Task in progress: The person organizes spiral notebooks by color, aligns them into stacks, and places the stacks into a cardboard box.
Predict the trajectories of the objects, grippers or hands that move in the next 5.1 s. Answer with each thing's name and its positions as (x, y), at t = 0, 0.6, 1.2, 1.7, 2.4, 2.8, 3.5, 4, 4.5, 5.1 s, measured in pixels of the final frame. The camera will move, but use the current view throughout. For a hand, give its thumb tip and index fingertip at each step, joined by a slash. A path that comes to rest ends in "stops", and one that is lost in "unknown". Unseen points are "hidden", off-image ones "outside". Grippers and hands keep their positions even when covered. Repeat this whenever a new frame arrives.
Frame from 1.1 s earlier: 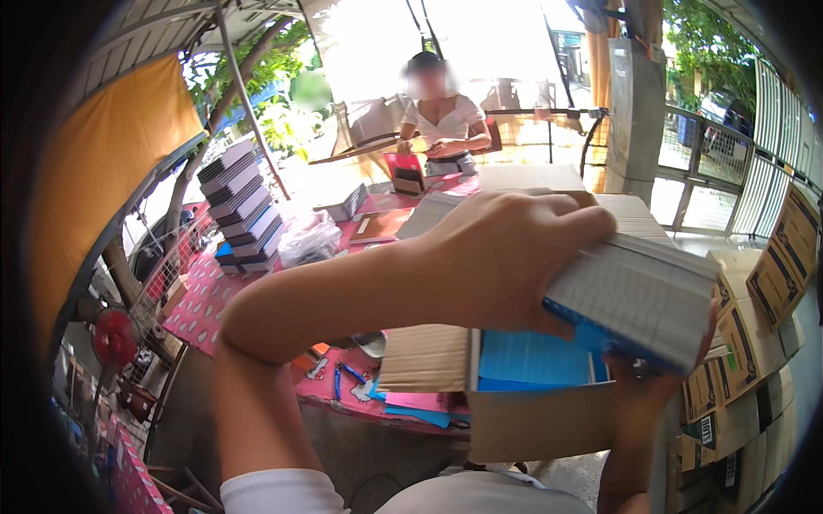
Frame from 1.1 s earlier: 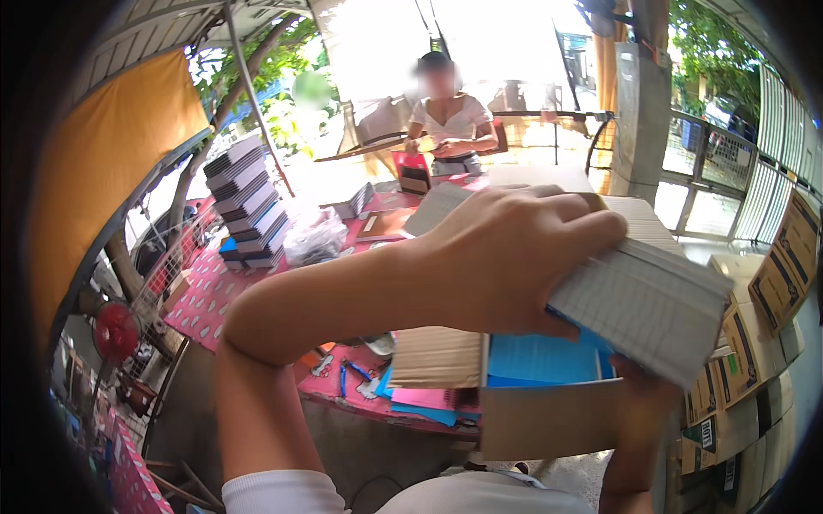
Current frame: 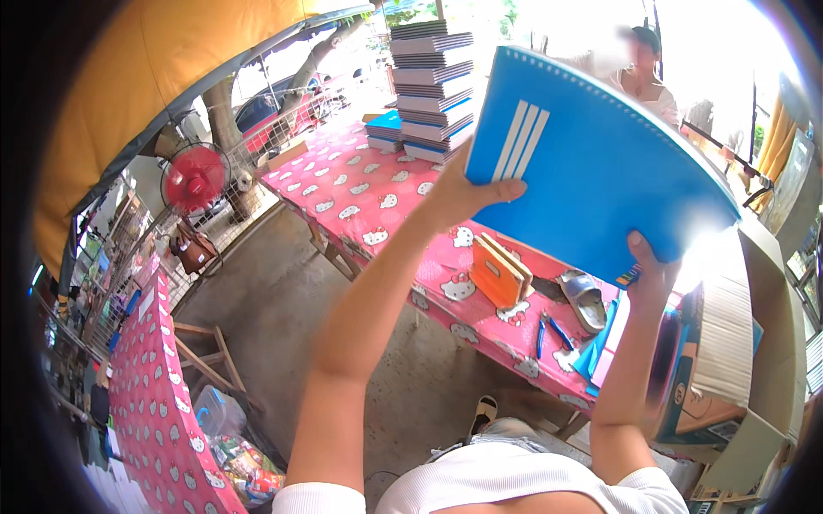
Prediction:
thick stack of blue notebooks: (592, 173) (551, 194) (551, 203) (540, 179) stops
left hand: (524, 185)/(507, 142) (528, 193)/(523, 206) (513, 197)/(509, 182) (505, 282)/(520, 268) (510, 283)/(531, 273) (512, 283)/(532, 273) (495, 128)/(496, 118) (528, 192)/(527, 189) (522, 185)/(520, 174) (502, 204)/(504, 194)
right hand: (628, 233)/(652, 209) (583, 207)/(585, 215) (589, 229)/(606, 229) (513, 218)/(504, 212) (513, 219)/(502, 208) (515, 215)/(505, 209) (506, 216)/(504, 211) (523, 211)/(523, 190) (584, 213)/(600, 200) (576, 257)/(584, 243)

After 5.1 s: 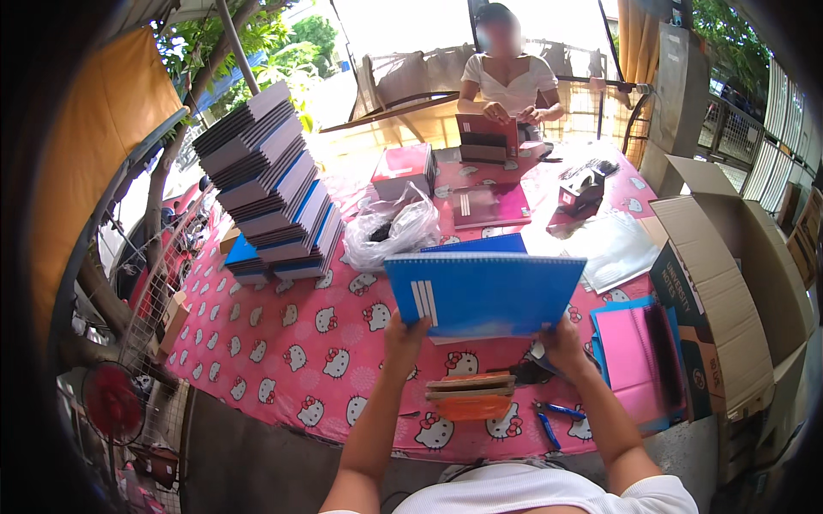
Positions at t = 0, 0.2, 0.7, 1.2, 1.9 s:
light blue unbound notebook: (484, 294) (491, 356) (467, 380) stops
black spiral binding coil: hidden hidden hidden (640, 326) (608, 373)
left hand: (427, 318)/(422, 304) (424, 367)/(419, 352) (510, 391)/(495, 346) (525, 374)/(524, 364) (531, 376)/(524, 367)
right hand: (540, 328)/(543, 309) (532, 381)/(535, 367) (525, 395)/(526, 377) (636, 327)/(644, 317) (561, 375)/(561, 360)

